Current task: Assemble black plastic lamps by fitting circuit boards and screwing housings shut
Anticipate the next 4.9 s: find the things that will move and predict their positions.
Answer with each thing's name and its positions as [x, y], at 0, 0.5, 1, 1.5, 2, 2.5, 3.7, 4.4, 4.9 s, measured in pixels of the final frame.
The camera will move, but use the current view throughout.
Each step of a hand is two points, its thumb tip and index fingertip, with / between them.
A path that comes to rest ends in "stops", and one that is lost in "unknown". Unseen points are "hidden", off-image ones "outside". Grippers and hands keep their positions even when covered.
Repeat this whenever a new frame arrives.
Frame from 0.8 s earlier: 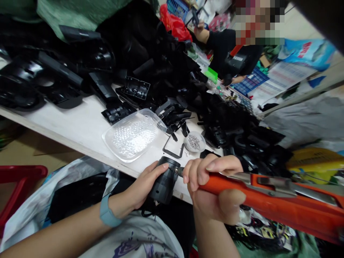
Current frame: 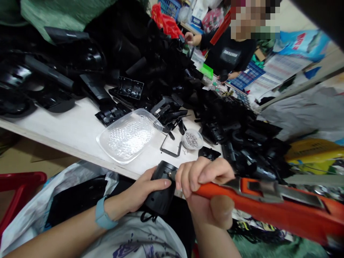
black cylindrical lamp housing: [162, 188] [169, 203] [171, 193] [159, 170] [157, 166] [155, 165] [162, 174] [149, 175] [149, 174]
orange electric screwdriver: [269, 205] [263, 240] [258, 227] [212, 136] [252, 154] [274, 194] [250, 210] [294, 219] [294, 219]
black U-shaped bracket: [170, 153] [170, 153] [170, 153] [170, 153] [170, 153] [170, 153] [170, 153] [168, 151] [173, 179]
left hand: [172, 182]/[172, 178] [181, 197]/[179, 194] [183, 188]/[179, 189] [162, 160]/[165, 164] [156, 157]/[166, 162] [153, 155]/[163, 161] [168, 165]/[166, 168] [146, 164]/[156, 169] [148, 164]/[153, 162]
right hand: [233, 210]/[211, 189] [245, 233]/[219, 229] [234, 213]/[214, 203] [193, 131]/[193, 132] [232, 143]/[217, 143] [260, 189]/[226, 176] [207, 208]/[200, 197] [176, 169]/[173, 158] [179, 196]/[175, 202]

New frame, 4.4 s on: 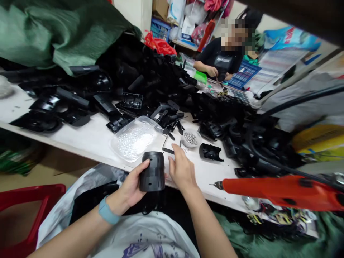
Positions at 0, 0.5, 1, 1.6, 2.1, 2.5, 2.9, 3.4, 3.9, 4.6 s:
black cylindrical lamp housing: [153, 171] [152, 170] [162, 171] [164, 173] [163, 173] [160, 170] [163, 169] [161, 167] [174, 187] [181, 200]
orange electric screwdriver: [279, 192] [279, 192] [279, 192] [279, 192] [279, 192] [249, 161] [231, 144] [219, 143] [273, 165] [257, 160]
black U-shaped bracket: [169, 150] [174, 174] [167, 186] [165, 187] [165, 187] [159, 186] [162, 187] [161, 185] [162, 217] hidden
left hand: [149, 162]/[158, 166] [150, 160]/[155, 160] [164, 160]/[163, 160] [167, 163]/[163, 161] [170, 166]/[162, 162] [166, 162]/[161, 160] [168, 160]/[164, 162] [166, 156]/[163, 160] [181, 201]/[179, 172] [178, 219]/[186, 180]
right hand: [175, 164]/[172, 155] [178, 184]/[176, 191] [171, 195]/[166, 204] [170, 193]/[165, 203] [169, 191]/[163, 202] unknown

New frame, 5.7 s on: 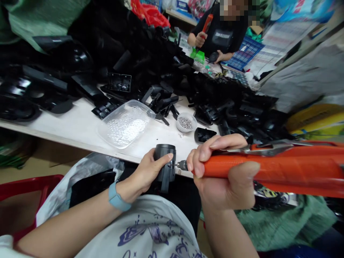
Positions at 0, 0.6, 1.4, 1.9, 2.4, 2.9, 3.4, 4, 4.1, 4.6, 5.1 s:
black cylindrical lamp housing: [165, 163] [166, 164] [165, 163] [163, 152] [175, 153] [169, 149] [157, 155] [158, 148] [158, 148] [157, 152] [162, 144]
orange electric screwdriver: [274, 168] [272, 168] [230, 172] [211, 174] [213, 174] [213, 173] [248, 151] [211, 124] [220, 125] [276, 152] [282, 158]
black U-shaped bracket: [166, 181] [167, 182] [167, 180] [163, 188] [175, 179] [178, 175] [156, 171] [157, 165] [157, 164] [159, 168] hidden
left hand: [175, 153]/[169, 153] [178, 153]/[169, 154] [176, 153]/[168, 153] [154, 135]/[177, 144] [187, 153]/[176, 141] [174, 149]/[176, 143] [155, 149]/[160, 151] [157, 143]/[159, 144] [157, 143]/[159, 143] [159, 147]/[160, 145] [169, 153]/[167, 137]
right hand: [255, 161]/[221, 150] [226, 166]/[205, 153] unknown

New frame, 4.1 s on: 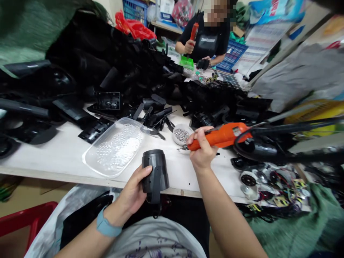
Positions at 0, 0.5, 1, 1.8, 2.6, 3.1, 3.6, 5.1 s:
black cylindrical lamp housing: [155, 171] [154, 178] [159, 169] [161, 167] [175, 166] [175, 171] [168, 170] [168, 186]
orange electric screwdriver: [219, 137] [303, 184] [324, 202] [310, 210] [216, 180] [232, 187] [221, 198] [341, 241]
black U-shaped bracket: [156, 191] [158, 197] hidden hidden [177, 194] [182, 199] [173, 193] [178, 208]
left hand: [153, 166]/[156, 164] [156, 172]/[157, 167] [167, 179]/[164, 161] [182, 197]/[182, 183] [185, 169]/[178, 155] [182, 174]/[176, 159] [177, 167]/[173, 163] [177, 180]/[173, 179]
right hand: [200, 129]/[200, 133] [264, 158]/[241, 160] [274, 173]/[248, 172] [246, 202]/[227, 186] [187, 183]/[192, 165] [191, 185]/[195, 168] [187, 188]/[190, 171] [283, 204]/[245, 192]

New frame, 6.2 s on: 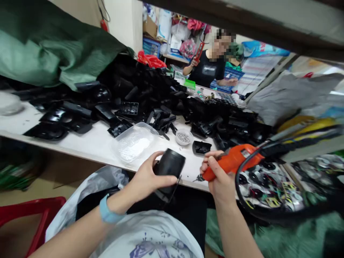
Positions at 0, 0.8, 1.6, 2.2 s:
black cylindrical lamp housing: [170, 171] [111, 188] [166, 182] [179, 165]
orange electric screwdriver: [232, 161] [230, 166] [201, 175] [213, 164]
left hand: [176, 176]/[168, 154] [113, 206]/[104, 158] [166, 204]/[166, 164] [176, 166]/[173, 154]
right hand: [210, 156]/[211, 155] [209, 158]/[209, 161] [182, 184]/[178, 160] [197, 162]/[194, 153]

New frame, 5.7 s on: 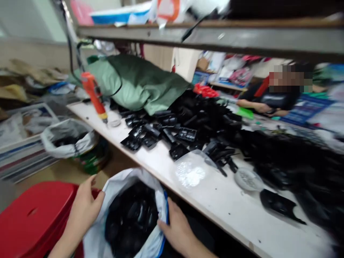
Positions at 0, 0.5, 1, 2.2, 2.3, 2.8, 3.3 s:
clear plastic tray of lenses: [191, 172] [191, 172] [191, 172] [198, 173] [200, 174] [189, 172] [197, 175]
black plastic housing half-shell: hidden hidden [204, 123] [169, 179] [175, 186] [175, 194] [181, 179]
white sack of black lamps: [129, 216] [141, 206] [156, 193] stops
left hand: [107, 188]/[101, 176] [193, 112]/[192, 106] [204, 134]/[212, 130] [168, 173]/[174, 177] [174, 178]/[180, 186] [175, 188]/[177, 190] [173, 164]/[188, 176]
right hand: [162, 222]/[164, 202] [179, 165]/[178, 160] unknown

